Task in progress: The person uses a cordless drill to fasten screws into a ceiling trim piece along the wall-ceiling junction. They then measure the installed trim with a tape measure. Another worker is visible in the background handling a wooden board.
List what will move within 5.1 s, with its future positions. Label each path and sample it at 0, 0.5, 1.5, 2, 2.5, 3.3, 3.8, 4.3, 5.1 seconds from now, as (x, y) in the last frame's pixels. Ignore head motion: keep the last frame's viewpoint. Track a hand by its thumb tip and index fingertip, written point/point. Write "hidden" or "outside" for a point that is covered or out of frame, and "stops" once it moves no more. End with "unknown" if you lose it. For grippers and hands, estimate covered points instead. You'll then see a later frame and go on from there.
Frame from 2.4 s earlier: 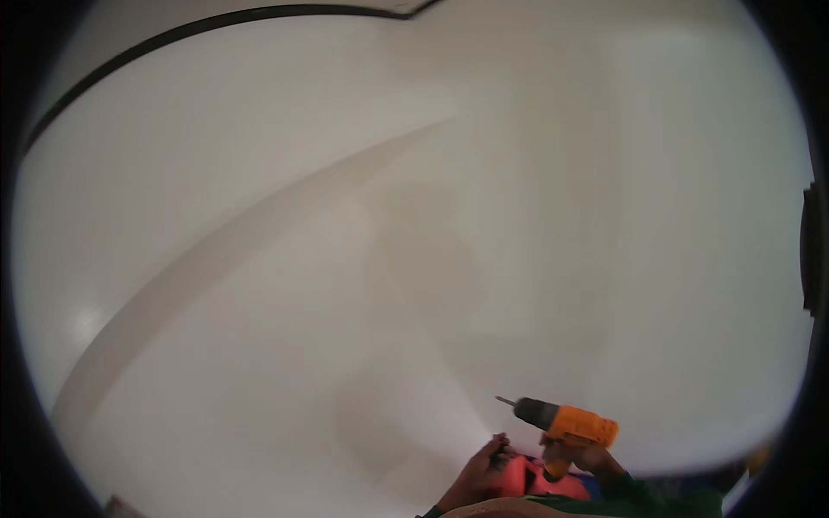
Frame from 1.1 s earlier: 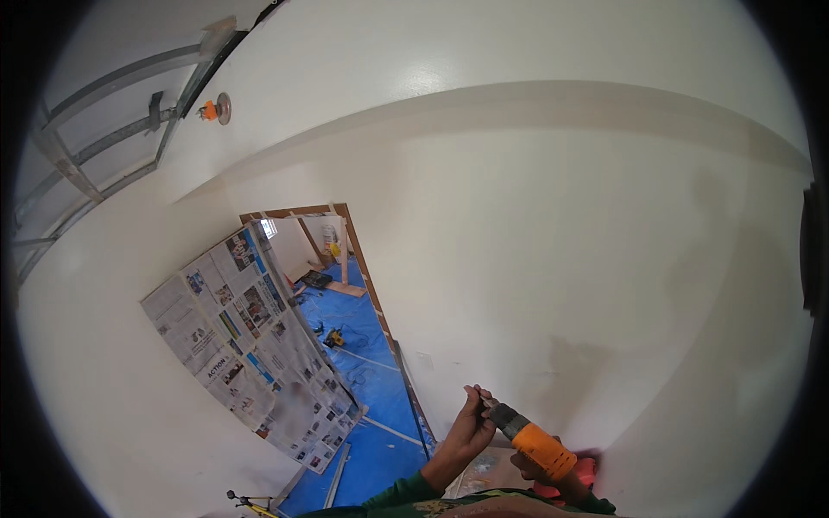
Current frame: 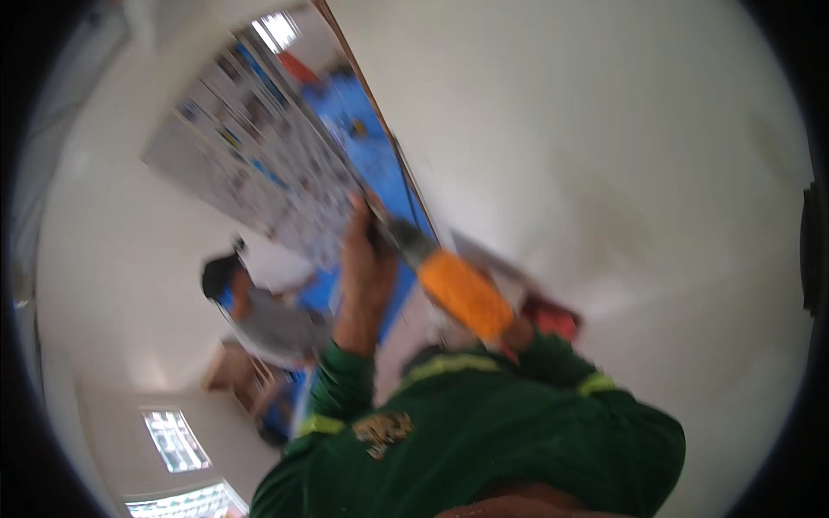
orange cordless drill: (453, 285) (420, 350) (33, 217) hidden hidden hidden hidden hidden hidden
left hand: (355, 196)/(367, 191) (278, 271)/(304, 250) unknown
right hand: (431, 290)/(427, 271) (401, 367)/(397, 323) unknown

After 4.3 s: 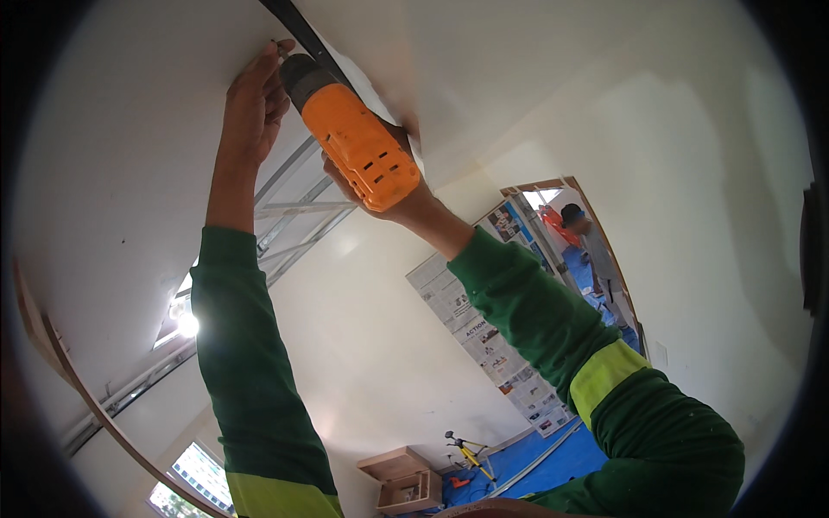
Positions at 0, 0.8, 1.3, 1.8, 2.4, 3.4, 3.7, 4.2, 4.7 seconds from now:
orange cordless drill: (352, 137) (337, 125) (354, 110) (366, 104) (378, 100) (380, 102) (379, 101) (381, 92) (381, 84)
small dark screw: (275, 43) (274, 33) (277, 23) (280, 23) (284, 23) (293, 18) (293, 15) hidden hidden
left hand: (270, 46)/(292, 49) (267, 35)/(289, 41) outside outside (275, 22)/(291, 37) (291, 19)/(309, 27) (291, 16)/(310, 24) (274, 25)/(279, 34) (255, 2)/(249, 45)
right hand: (325, 179)/(329, 136) (318, 164)/(325, 117) (322, 149)/(328, 117) (332, 130)/(340, 128) (342, 136)/(344, 113) (345, 128)/(348, 117) (341, 133)/(341, 110) (344, 131)/(348, 106) (345, 120)/(347, 100)

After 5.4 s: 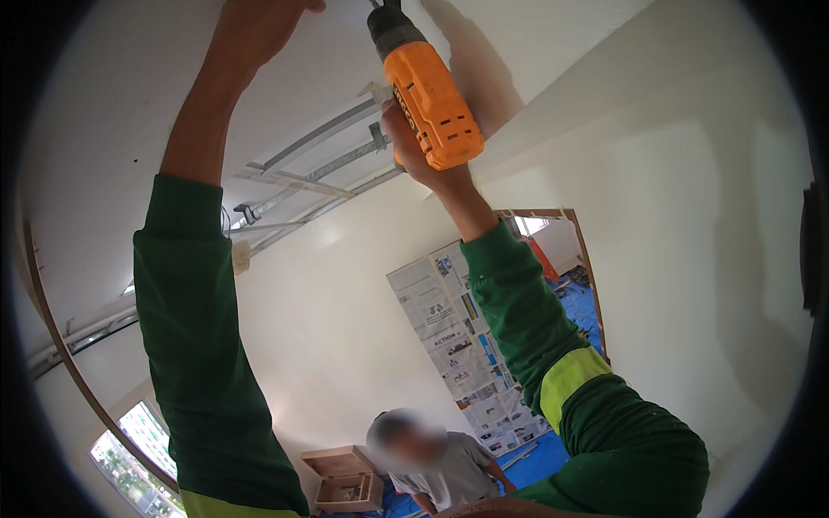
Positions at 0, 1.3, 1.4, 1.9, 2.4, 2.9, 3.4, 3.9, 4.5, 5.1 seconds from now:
right hand: (378, 122)/(386, 99) (389, 114)/(390, 120) (390, 114)/(391, 119) (384, 120)/(388, 111) (389, 120)/(394, 118) (391, 115)/(395, 123) (389, 115)/(392, 121) (386, 116)/(390, 124) (382, 117)/(387, 125) (383, 115)/(391, 100)

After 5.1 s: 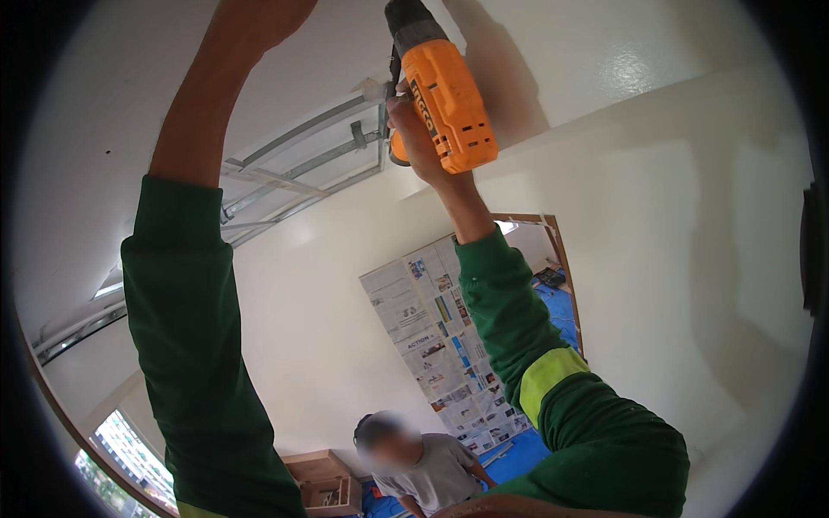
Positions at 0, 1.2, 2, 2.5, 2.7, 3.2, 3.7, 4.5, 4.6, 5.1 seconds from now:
orange cordless drill: (444, 96) (465, 92) (465, 95) (481, 115) (527, 190) (669, 355) hidden (561, 54) (561, 52) (549, 50)
left hand: outside outside outside (393, 13)/(403, 28) (396, 10)/(412, 26) outside/(407, 6) (443, 206)/(472, 224) (404, 50)/(537, 61) (422, 24)/(536, 49) (455, 8)/(522, 50)
right hand: (389, 109)/(398, 95) (405, 109)/(410, 101) (408, 108)/(415, 105) (425, 128)/(437, 109) (469, 199)/(476, 176) (625, 346)/(637, 320) (706, 464)/(724, 446) outside outside outside

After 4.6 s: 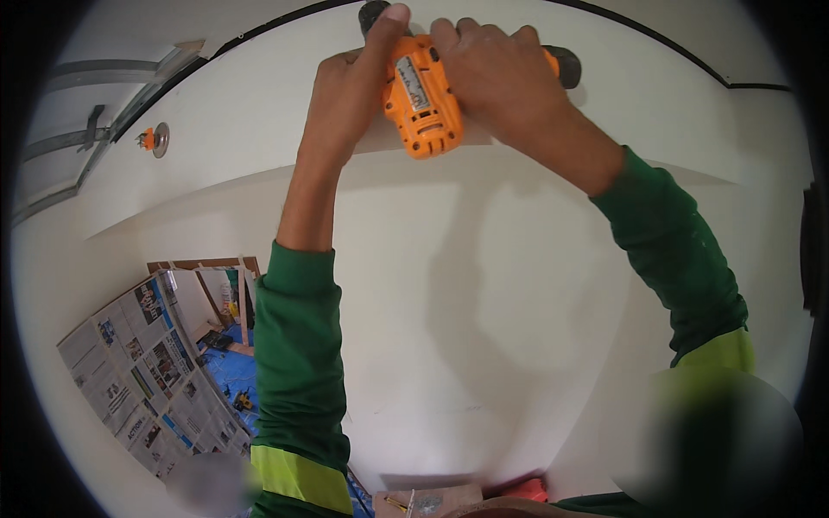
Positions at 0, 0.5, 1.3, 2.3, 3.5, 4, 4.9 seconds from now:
orange cordless drill: (422, 88) (403, 85) (398, 88) (380, 96) (373, 96) (441, 229) (517, 457)
left hand: (388, 19)/(392, 80) (393, 26)/(380, 76) (386, 27)/(379, 72) (382, 29)/(374, 72) (386, 81)/(373, 123) (391, 274)/(400, 288) (454, 462)/(459, 470)
right hand: (464, 72)/(460, 49) (451, 71)/(446, 51) (441, 77)/(438, 52) (439, 97)/(433, 62) (423, 97)/(424, 67) (499, 219)/(499, 202) (514, 477)/(518, 458)

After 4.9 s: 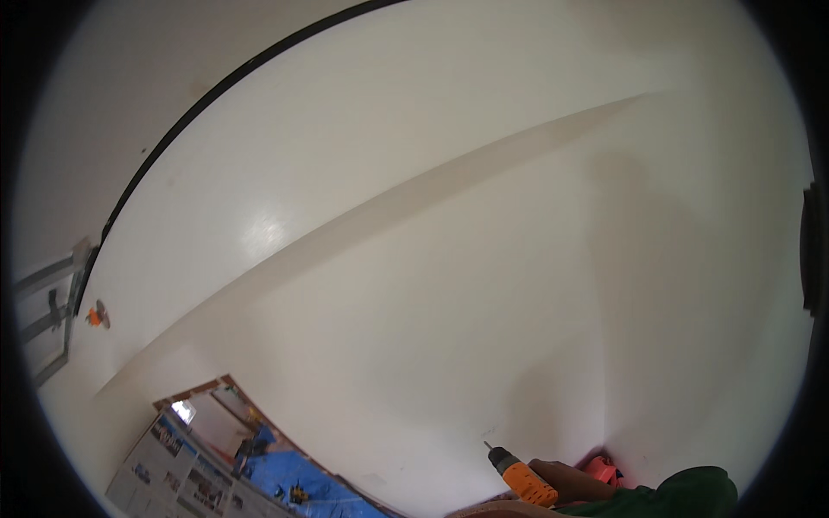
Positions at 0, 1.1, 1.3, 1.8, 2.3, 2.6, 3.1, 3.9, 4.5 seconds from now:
orange cordless drill: (525, 480) (578, 472) (569, 473) (568, 475) (549, 482) (548, 479) (564, 487) outside outside
left hand: (481, 494)/(488, 501) (503, 477)/(505, 484) (480, 411)/(494, 425) (482, 377)/(506, 390) (488, 385)/(508, 398) (481, 376)/(508, 390) (477, 440)/(500, 443) outside outside
right hand: (526, 501)/(527, 480) (557, 486)/(558, 471) (551, 476)/(552, 462) (545, 475)/(550, 460) (550, 470)/(554, 452) (544, 463)/(549, 445) (550, 495)/(549, 486) outside outside

